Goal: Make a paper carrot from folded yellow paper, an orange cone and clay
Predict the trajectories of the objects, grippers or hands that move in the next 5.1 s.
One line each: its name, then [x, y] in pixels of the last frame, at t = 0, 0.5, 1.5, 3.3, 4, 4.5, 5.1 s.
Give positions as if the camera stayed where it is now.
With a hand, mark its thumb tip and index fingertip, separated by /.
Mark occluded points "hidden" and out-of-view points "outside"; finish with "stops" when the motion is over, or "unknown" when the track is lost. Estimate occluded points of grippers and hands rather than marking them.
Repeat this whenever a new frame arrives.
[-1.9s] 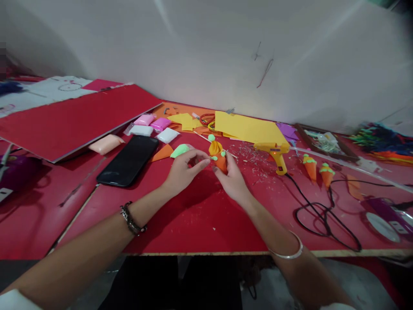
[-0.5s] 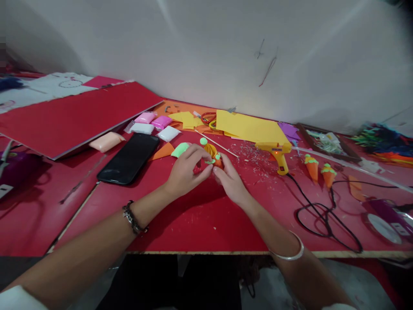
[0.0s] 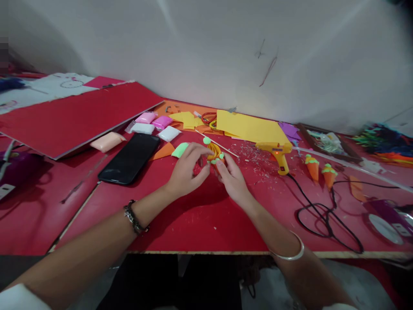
orange paper carrot with yellow top and green clay: [216, 158] [214, 159] [214, 157] [212, 179] [210, 178] [194, 159] [193, 156]
left hand: [208, 164]/[214, 156] [206, 157]/[204, 138] [211, 162]/[210, 143] [226, 192]/[228, 176] [225, 186]/[224, 163] [203, 152]/[202, 151] [197, 145]/[201, 145]

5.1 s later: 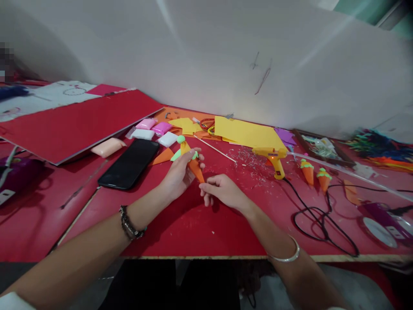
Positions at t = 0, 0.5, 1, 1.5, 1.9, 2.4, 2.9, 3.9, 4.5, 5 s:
orange paper carrot with yellow top and green clay: [192, 161] [191, 160] [190, 160] [188, 159] [187, 160] [257, 173] [331, 178] [335, 184] stops
yellow paper sheet: [241, 131] [241, 131] [241, 131] [241, 131] [241, 131] [241, 131] [241, 131] [241, 131] [241, 130] [222, 114]
left hand: [196, 151]/[199, 151] [195, 150]/[197, 150] [190, 148]/[192, 148] [192, 148]/[193, 145] [190, 146]/[189, 139] [187, 144]/[199, 143] [189, 147]/[202, 147] [197, 151]/[208, 156] [213, 171]/[215, 174] [207, 163]/[207, 161]
right hand: [199, 185]/[202, 196] [199, 186]/[200, 195] [202, 181]/[200, 191] [201, 181]/[201, 192] [200, 181]/[196, 189] [270, 198]/[261, 207] [327, 194]/[318, 200] [308, 195]/[314, 203] [218, 146]/[215, 140] [217, 126]/[221, 114]

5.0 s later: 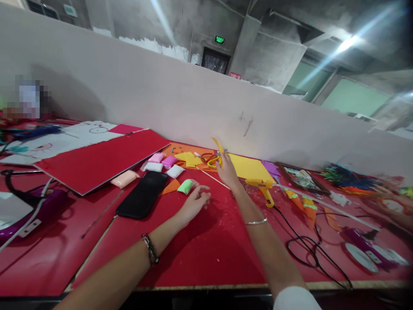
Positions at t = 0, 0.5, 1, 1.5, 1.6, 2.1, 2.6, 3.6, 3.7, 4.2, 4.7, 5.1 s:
yellow paper sheet: [221, 152] [217, 176] [212, 175] [214, 185] [217, 186] [203, 188] [208, 199] [215, 195] stops
left hand: [212, 193]/[211, 191] [196, 176]/[202, 180] [207, 189]/[208, 184] [199, 191]/[203, 186] [198, 191]/[203, 185] [202, 186]/[203, 184] [207, 192]/[208, 193] [214, 204]/[214, 211] [215, 204]/[214, 212] [216, 210]/[213, 211] [215, 208]/[210, 213] [215, 206]/[208, 215]
right hand: [218, 162]/[220, 153] [237, 173]/[235, 167] [244, 175]/[239, 168] [238, 179]/[241, 167] [238, 180]/[235, 169] [207, 198]/[202, 196] [216, 191]/[213, 186] [221, 186]/[218, 185] [220, 187]/[218, 185] [219, 188]/[219, 183] stops

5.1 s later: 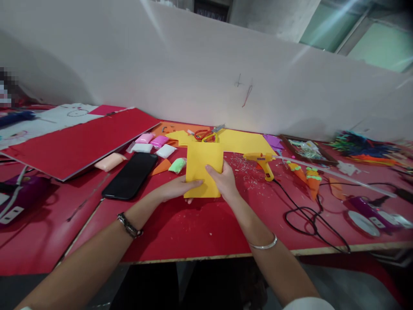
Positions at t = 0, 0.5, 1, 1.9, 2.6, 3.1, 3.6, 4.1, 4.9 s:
yellow paper sheet: [204, 170] [204, 168] [201, 173] [204, 171] [204, 170] [204, 170] [205, 175] [200, 184] [199, 181]
left hand: [205, 183]/[200, 193] [204, 180]/[199, 191] [202, 178]/[203, 175] [206, 185]/[201, 196] [205, 181]/[201, 190] [205, 184]/[194, 194] [204, 189]/[200, 195] [202, 175]/[202, 175] [198, 170]/[198, 168]
right hand: [207, 165]/[209, 159] [214, 161]/[211, 159] [212, 162]/[208, 160] [215, 161]/[211, 159] [215, 161]/[211, 159] [215, 161]/[214, 156] [225, 156]/[218, 158] [217, 159]/[209, 161] [213, 161]/[205, 164]

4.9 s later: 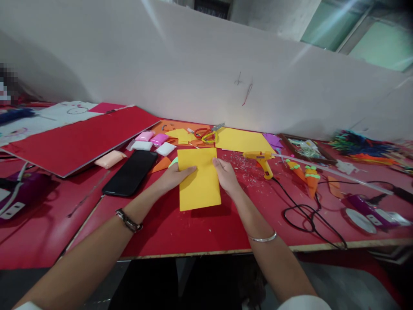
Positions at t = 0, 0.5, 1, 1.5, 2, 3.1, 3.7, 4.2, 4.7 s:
yellow paper sheet: [199, 178] [196, 205] [201, 215] [210, 220] [196, 218] [198, 221] [211, 220] [208, 229] [196, 220]
left hand: [198, 167]/[198, 166] [198, 174]/[202, 168] [188, 189]/[185, 193] [187, 196]/[185, 202] [172, 197]/[168, 204] [192, 194]/[187, 199] [161, 194]/[163, 193] [192, 209]/[180, 215] [178, 207]/[176, 208]
right hand: [213, 159]/[204, 162] [196, 177]/[193, 185] [193, 191]/[195, 198] [203, 194]/[203, 199] [226, 190]/[229, 194] [210, 196]/[214, 204] [222, 197]/[225, 205] [203, 208]/[202, 211] [227, 191]/[225, 193]

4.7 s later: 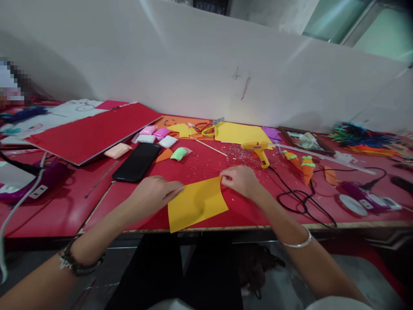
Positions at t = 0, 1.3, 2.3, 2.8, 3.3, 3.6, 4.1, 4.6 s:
yellow paper sheet: [197, 202] [207, 202] [203, 200] [198, 208] [212, 172] [205, 167] [207, 199] [203, 206]
left hand: [180, 189]/[179, 191] [196, 186]/[194, 182] unknown
right hand: [225, 177]/[223, 180] [217, 182]/[216, 190] [219, 178]/[215, 177] [209, 185]/[207, 190] [235, 163]/[233, 170] [228, 162]/[223, 167] [196, 195]/[203, 174] [193, 201]/[201, 184]

